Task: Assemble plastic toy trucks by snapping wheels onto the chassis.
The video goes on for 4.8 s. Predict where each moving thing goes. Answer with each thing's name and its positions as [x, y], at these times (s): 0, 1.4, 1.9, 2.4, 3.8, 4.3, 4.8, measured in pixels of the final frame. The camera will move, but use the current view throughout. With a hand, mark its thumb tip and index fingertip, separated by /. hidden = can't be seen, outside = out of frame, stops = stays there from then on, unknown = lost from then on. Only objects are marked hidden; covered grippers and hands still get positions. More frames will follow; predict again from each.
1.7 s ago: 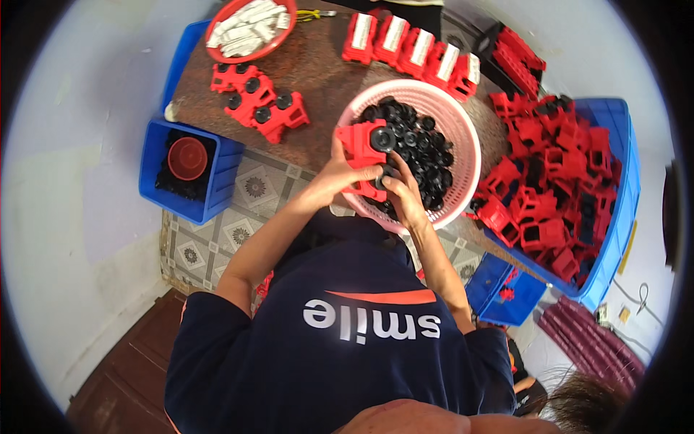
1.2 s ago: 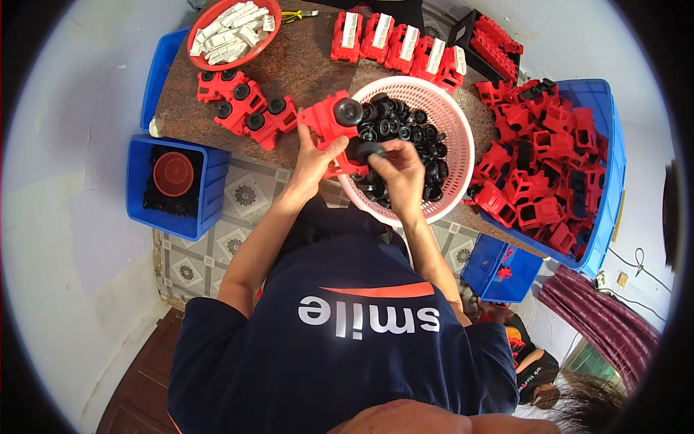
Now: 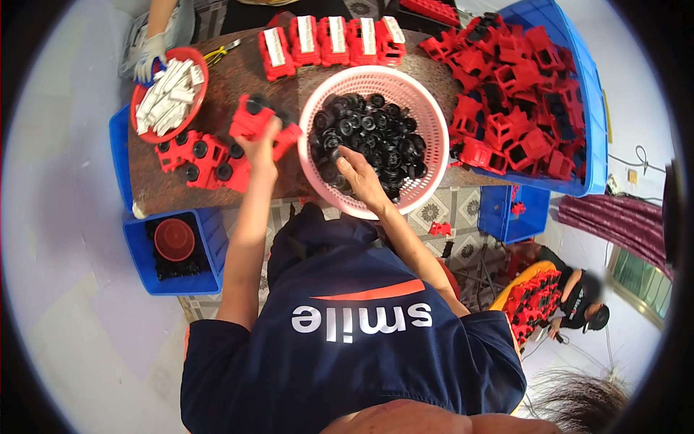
red toy truck body: hidden [518, 96] [338, 181] [350, 189] [351, 187] [353, 200] [314, 179]
black plastic wheel: hidden hidden hidden [388, 105] [371, 169] [367, 184] [303, 153]
left hand: [277, 119]/[242, 118] [443, 137]/[432, 86] [353, 192]/[330, 159] [355, 172]/[322, 152] [368, 174]/[325, 143] [373, 194]/[326, 155] [305, 158]/[295, 148]
right hand: [337, 163]/[343, 147] [509, 102]/[543, 104] [388, 109]/[383, 98] [394, 106]/[394, 93] [370, 168]/[377, 146] [366, 183]/[360, 161] [336, 132]/[346, 115]

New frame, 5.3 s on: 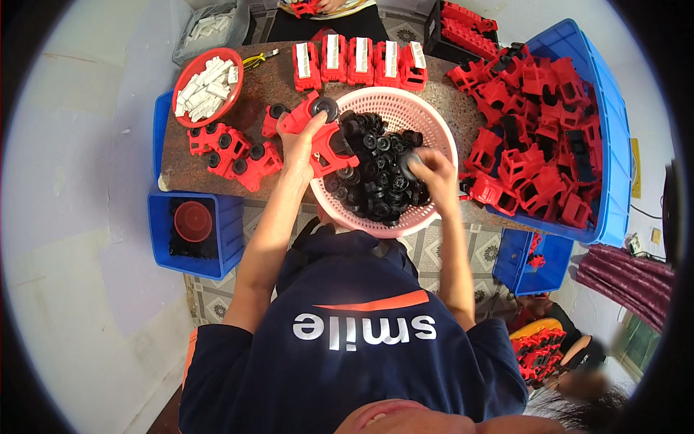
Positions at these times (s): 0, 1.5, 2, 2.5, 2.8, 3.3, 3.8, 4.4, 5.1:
red toy truck body: [318, 136] [359, 156] [311, 241] [327, 191] [306, 198] [219, 266] [227, 329] [222, 314] [239, 257]
black plastic wheel: [323, 110] [378, 140] hidden hidden hidden hidden hidden hidden hidden
black plastic wheel: [411, 165] [380, 181] hidden hidden hidden hidden hidden hidden hidden
black plastic wheel: hidden hidden hidden hidden [369, 144] [346, 224] [360, 282] [374, 268] [390, 252]
left hand: [323, 118]/[298, 110] [375, 183]/[340, 125] [318, 197]/[343, 192] [303, 167]/[307, 161] [289, 180]/[288, 171] [208, 265]/[200, 245] [220, 327]/[210, 308] [218, 315]/[206, 291] [228, 254]/[227, 219]
right hand: [411, 166]/[415, 157] [377, 177]/[379, 145] [350, 263]/[317, 236] [363, 142]/[373, 130] [364, 152]/[369, 140] [345, 227]/[337, 229] [361, 287]/[364, 297] [300, 275]/[294, 291] [388, 256]/[363, 258]

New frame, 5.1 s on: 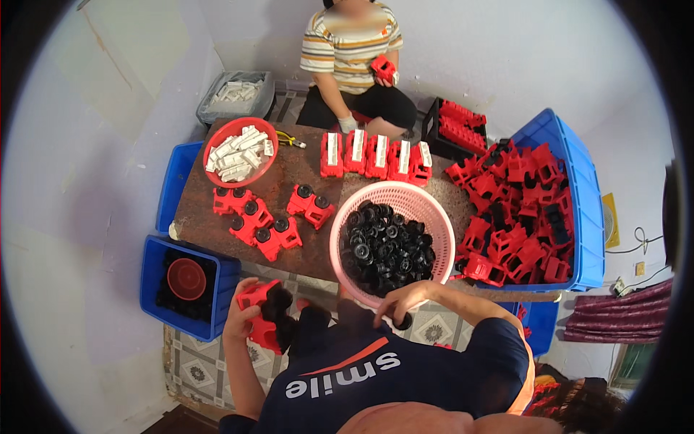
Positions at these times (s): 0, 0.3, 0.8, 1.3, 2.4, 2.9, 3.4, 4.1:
red toy truck body: [266, 316] [289, 285] [301, 246] [305, 268] [343, 242] [349, 237] [345, 240] [208, 235]
black plastic wheel: [402, 320] [398, 335] [367, 282] [326, 267] [352, 221] [362, 224] [355, 228] [198, 223]
black plastic wheel: hidden hidden hidden hidden [387, 253] [366, 256] [356, 262] [216, 226]
left hand: [258, 310]/[256, 280] [272, 275]/[278, 251] [310, 223]/[308, 206] [326, 245]/[323, 227] [346, 223]/[323, 212] [360, 224]/[327, 206] [353, 259]/[339, 221] [215, 224]/[195, 244]
right hand: [401, 323]/[377, 326] [389, 341]/[377, 329] [377, 278]/[380, 263] [338, 257]/[345, 249] [378, 261]/[383, 247] [365, 256]/[366, 247] [351, 263]/[370, 233] [531, 284]/[538, 280]

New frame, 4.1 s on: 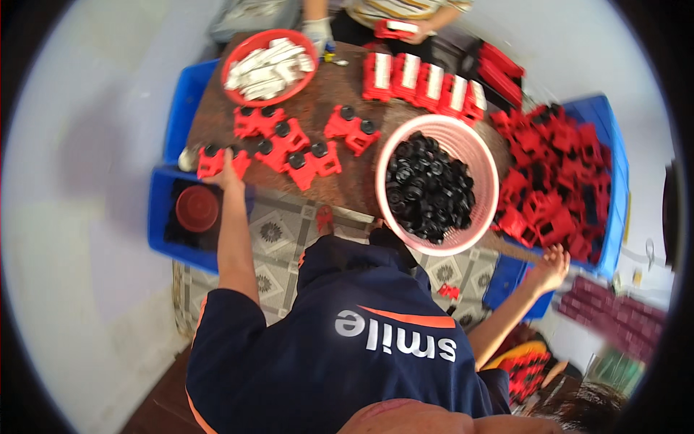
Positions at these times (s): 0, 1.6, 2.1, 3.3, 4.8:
red toy truck body: [222, 163] [233, 151] stops
red toy truck body: hidden [527, 171] [429, 169] [446, 207] [399, 205]
black plastic wheel: [210, 150] [224, 139] stops
black plastic wheel: [232, 152] [243, 142] stops
left hand: [231, 149]/[206, 173] [511, 200]/[520, 148] [429, 167]/[421, 160] [442, 211]/[446, 172] [409, 175]/[400, 171]
right hand: [562, 253]/[567, 251] [516, 175]/[539, 171] [507, 188]/[518, 183] [448, 209]/[453, 184] [431, 198]/[428, 188]

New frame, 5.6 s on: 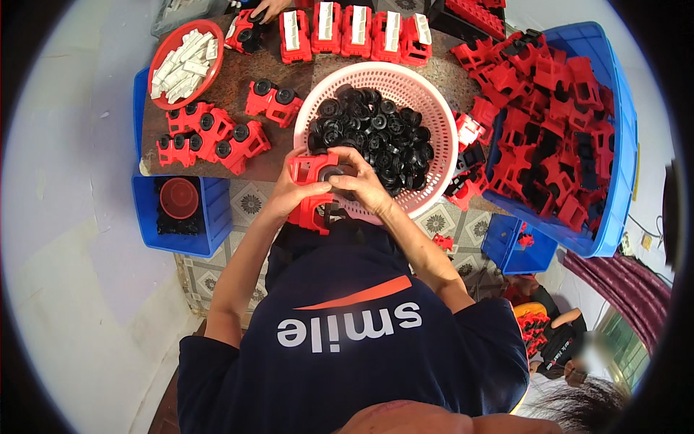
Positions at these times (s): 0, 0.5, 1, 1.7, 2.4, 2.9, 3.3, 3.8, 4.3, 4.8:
red toy truck body: [312, 192] [282, 166] [305, 144] [336, 170] [306, 229] [329, 186] [340, 183] [338, 187] [337, 184] [320, 158]
black plastic wheel: [332, 177] [280, 140] [318, 114] [348, 145] hidden hidden hidden hidden hidden hidden
black plastic wheel: hidden [332, 105] [334, 156] [353, 189] hidden hidden hidden hidden hidden hidden
black plastic wheel: hidden hidden hidden hidden hidden [413, 119] [365, 163] [356, 171] [345, 166] [328, 128]
left hand: [328, 185]/[306, 150] [278, 151]/[278, 138] [315, 123]/[289, 105] [350, 197]/[327, 137] [277, 157]/[322, 161] [314, 159]/[316, 139] [345, 154]/[332, 133] [349, 178]/[336, 142] [338, 166]/[331, 149] [325, 132]/[317, 121]
right hand: [332, 179]/[329, 152] [334, 122]/[325, 109] [340, 155]/[339, 142] [356, 177]/[356, 149] [328, 242]/[304, 220] [409, 121]/[415, 114] [373, 168]/[375, 153] [362, 176]/[369, 154] [367, 145]/[373, 126] [400, 133]/[397, 123]

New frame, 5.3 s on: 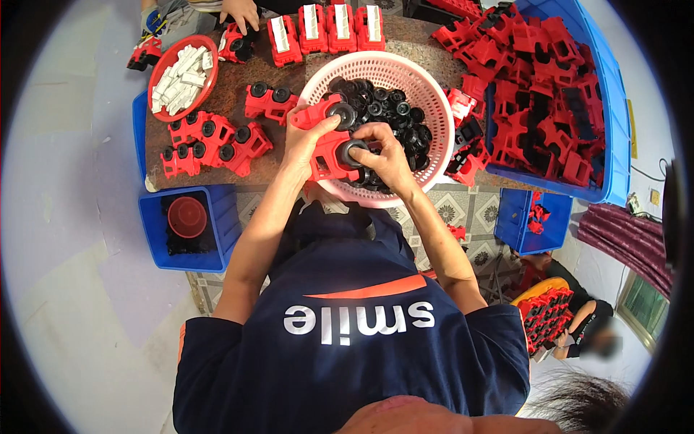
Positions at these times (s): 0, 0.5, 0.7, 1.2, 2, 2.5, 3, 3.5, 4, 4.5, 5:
red toy truck body: [331, 138] [302, 142] [303, 143] [314, 145] [142, 151] [157, 133] [164, 123] stops
red toy truck body: [460, 105] [460, 105] [460, 105] [460, 105] [460, 105] [460, 105] [460, 105] [465, 96] [417, 111] [325, 146] [346, 144]
black plastic wheel: [340, 116] [321, 112] [325, 113] [342, 114] [142, 135] hidden hidden hidden hidden hidden hidden
black plastic wheel: [352, 153] [354, 141] [339, 152] [355, 154] [159, 138] hidden hidden hidden hidden hidden hidden
black plastic wheel: hidden hidden hidden hidden hidden hidden hidden hidden hidden [394, 109] [403, 123]
left hand: [335, 118]/[316, 104] [314, 116]/[286, 109] [320, 118]/[288, 109] [343, 165]/[303, 120] [156, 142]/[144, 165] [155, 141]/[152, 143] [222, 143]/[204, 134] [269, 163]/[256, 147] [412, 153]/[403, 78] [314, 119]/[311, 111] [351, 117]/[328, 105]
right hand: [352, 152]/[357, 132] [354, 139]/[355, 128] [339, 153]/[343, 142] [350, 153]/[357, 119] [382, 183]/[385, 172] [315, 183]/[318, 171] [451, 125]/[463, 86] [464, 101]/[474, 87] [417, 103]/[413, 107] [387, 114]/[406, 103] [399, 123]/[395, 119]

